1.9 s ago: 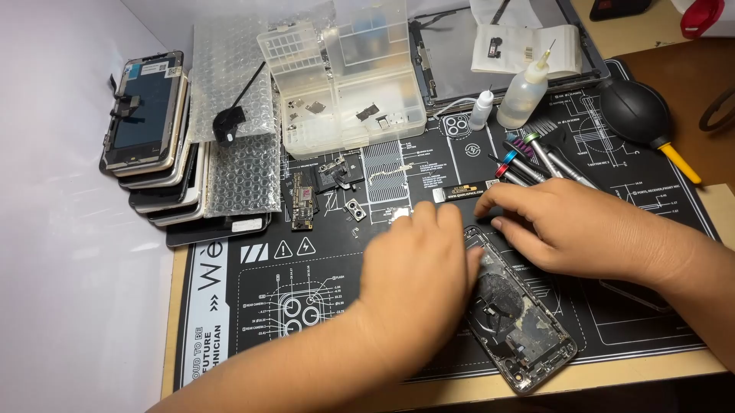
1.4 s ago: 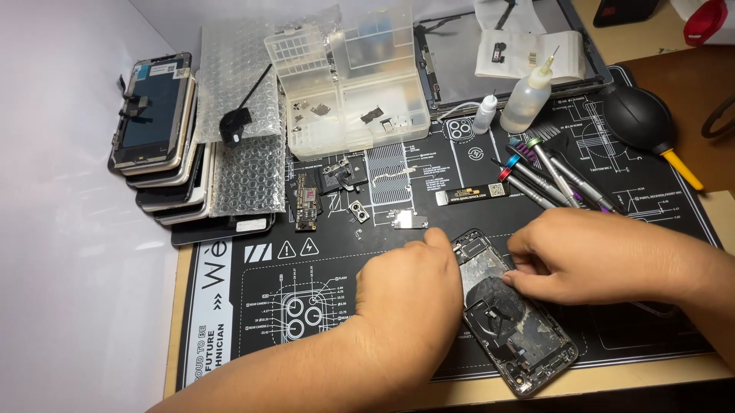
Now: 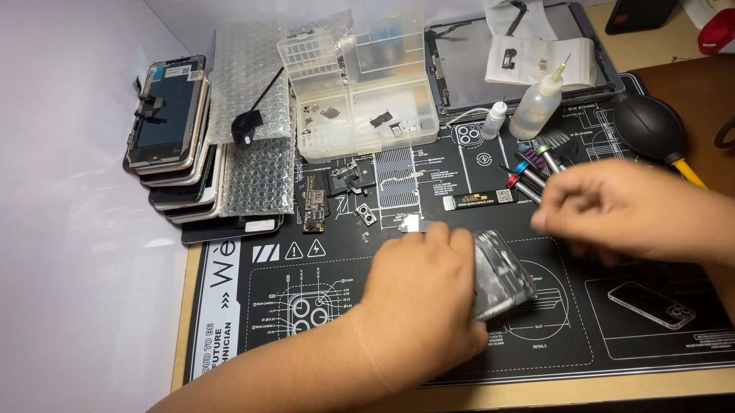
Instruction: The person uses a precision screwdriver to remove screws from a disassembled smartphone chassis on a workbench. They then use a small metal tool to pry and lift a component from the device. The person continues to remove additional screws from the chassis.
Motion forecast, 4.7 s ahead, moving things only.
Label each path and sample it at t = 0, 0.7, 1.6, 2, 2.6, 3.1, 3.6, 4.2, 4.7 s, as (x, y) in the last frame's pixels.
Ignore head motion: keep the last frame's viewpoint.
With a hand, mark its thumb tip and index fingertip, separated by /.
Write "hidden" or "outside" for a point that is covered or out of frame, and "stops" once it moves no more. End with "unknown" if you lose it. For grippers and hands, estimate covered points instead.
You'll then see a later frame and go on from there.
open smartphone chassis: (473, 279) (459, 296) stops
red-capped precision screwdriver: (539, 201) (533, 202) (523, 165) (490, 167) (506, 163) (491, 174) (493, 169) (501, 169) (501, 167)
left hand: (479, 325)/(457, 265) (479, 338)/(460, 273) (519, 354)/(460, 271) (509, 348)/(462, 268) (509, 349)/(462, 263) (508, 350)/(464, 260) (509, 349)/(463, 259) (510, 325)/(466, 262) (510, 325)/(472, 249)
right hand: (536, 224)/(548, 236) (536, 211)/(545, 212) (504, 178)/(493, 171) (480, 174)/(468, 169) (492, 172)/(483, 164) (480, 181)/(471, 173) (481, 179)/(471, 173) (491, 183)/(518, 119) (487, 181)/(514, 119)

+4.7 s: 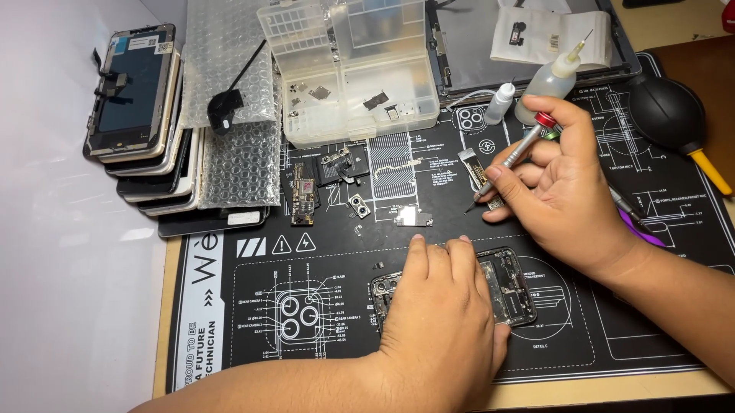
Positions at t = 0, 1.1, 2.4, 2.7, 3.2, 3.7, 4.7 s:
red-capped precision screwdriver: (510, 162) (516, 160) (510, 162) (509, 164) (511, 167) (515, 171) (544, 249)
left hand: (511, 327)/(472, 246) (510, 327)/(470, 242) (511, 327)/(469, 243) (510, 327)/(469, 242) (512, 327)/(469, 242) (508, 332)/(475, 243) (508, 291)/(440, 230)
right hand: (492, 175)/(524, 106) (503, 172)/(537, 99) (501, 178)/(526, 107) (499, 178)/(527, 106) (493, 181)/(523, 111) (500, 185)/(535, 112) (527, 260)/(564, 226)

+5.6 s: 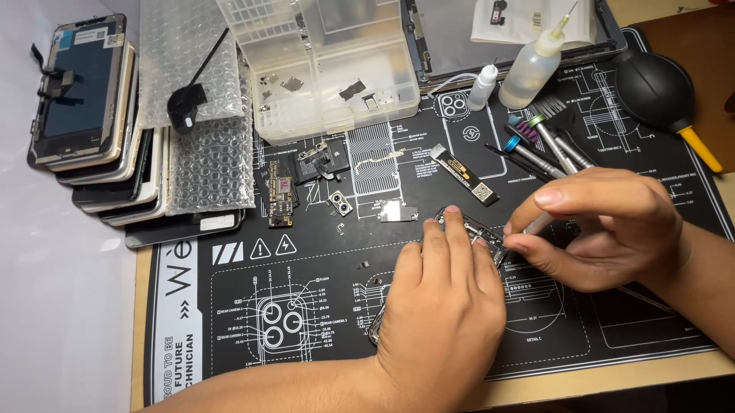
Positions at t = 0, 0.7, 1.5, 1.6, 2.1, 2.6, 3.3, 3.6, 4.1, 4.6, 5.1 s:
red-capped precision screwdriver: (531, 229) (520, 231) (515, 249) (514, 251) (516, 252) (515, 252) (513, 253) (513, 249) (514, 245) (499, 167) (478, 167)
left hand: (484, 262)/(476, 238) (481, 265)/(476, 238) (482, 265)/(475, 241) (481, 268)/(476, 239) (481, 272)/(476, 238) (481, 273)/(477, 239) (480, 275)/(476, 236) (479, 278)/(476, 237) (480, 280)/(477, 237) stops
right hand: (512, 239)/(550, 195) (498, 248)/(531, 202) (516, 253)/(526, 229) (502, 260)/(526, 237) (525, 263)/(538, 237) (512, 265)/(525, 241) (511, 264)/(523, 241) (517, 253)/(520, 229) (516, 254)/(518, 230) (486, 173)/(497, 156) (471, 173)/(472, 158)

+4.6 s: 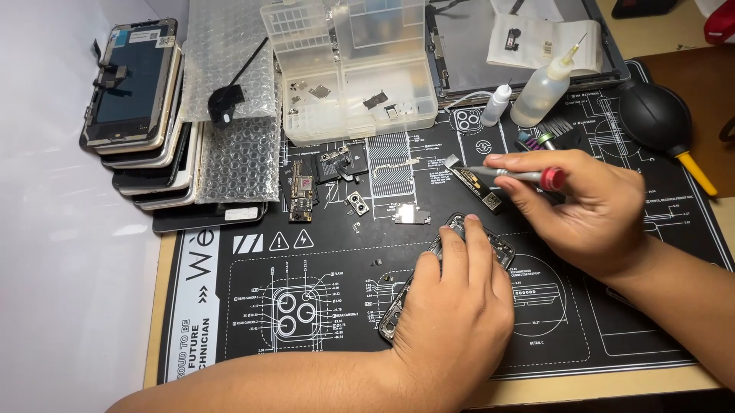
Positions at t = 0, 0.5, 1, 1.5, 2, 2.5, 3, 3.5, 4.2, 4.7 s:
red-capped precision screwdriver: (512, 174) (492, 175) (506, 175) (494, 169) (505, 171) (497, 169) (506, 168) (515, 181) (491, 165) (535, 155)
left hand: (490, 285)/(488, 248) (492, 284)/(486, 251) (494, 287)/(486, 253) (493, 288)/(488, 254) (494, 286)/(486, 256) (495, 287)/(486, 257) (492, 288)/(487, 250) (495, 285)/(486, 249) (491, 289)/(485, 261) (528, 293)/(497, 278)
right hand: (500, 180)/(511, 165) (485, 180)/(487, 166) (495, 176)/(503, 170) (490, 174)/(490, 162) (499, 173)/(501, 163) (494, 173)/(494, 162) (506, 168)/(501, 156) (507, 183)/(510, 167) (485, 169)/(485, 155) (527, 158)/(535, 141)

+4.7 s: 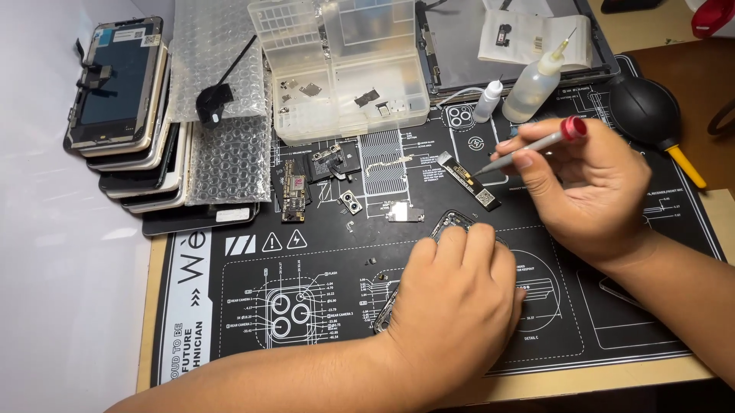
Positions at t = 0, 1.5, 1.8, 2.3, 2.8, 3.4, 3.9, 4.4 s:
red-capped precision screwdriver: (527, 150) (611, 125) (619, 125) (624, 124) (613, 126) (615, 125) (598, 133) (563, 149)
flat black metal pry tool with QR label: (469, 181) (482, 194) (480, 193) (468, 181) stops
left hand: (522, 289)/(491, 274) (477, 206)/(455, 204) (481, 209)/(464, 193) (501, 246)/(484, 255) (501, 248)/(476, 261) (510, 295)/(474, 218) (483, 293)/(469, 247) (479, 289)/(474, 247)
right hand: (519, 153)/(527, 136) (596, 125)/(685, 65) (604, 123)/(702, 68) (608, 124)/(707, 68) (600, 126)/(689, 69) (599, 124)/(691, 70) (583, 136)/(655, 76) (559, 148)/(615, 77)

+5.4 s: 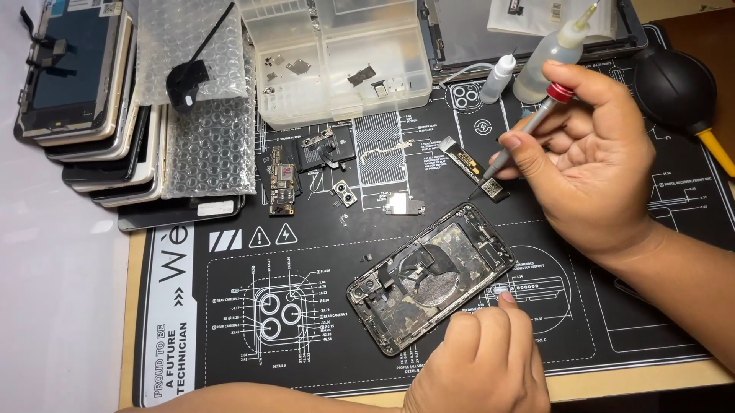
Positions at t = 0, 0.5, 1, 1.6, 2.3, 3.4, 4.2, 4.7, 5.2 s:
red-capped precision screwdriver: (519, 140) (519, 132) (518, 132) (522, 137) (523, 129) (523, 126) (549, 180) (536, 222) (538, 229)
left hand: (519, 324)/(510, 300) (514, 317)/(510, 306) (518, 317)/(510, 300) (512, 298)/(513, 277) (510, 300)/(511, 285) (503, 289)/(500, 306) (503, 264)/(496, 292) (509, 265)/(495, 301) (513, 265)/(496, 298)
right hand: (510, 140)/(549, 73) (514, 132)/(551, 76) (521, 133)/(550, 72) (516, 137)/(563, 73) (525, 125)/(562, 61) (527, 118)/(564, 60) (542, 185)/(570, 122) (525, 239)/(542, 187) (525, 238)/(543, 199)

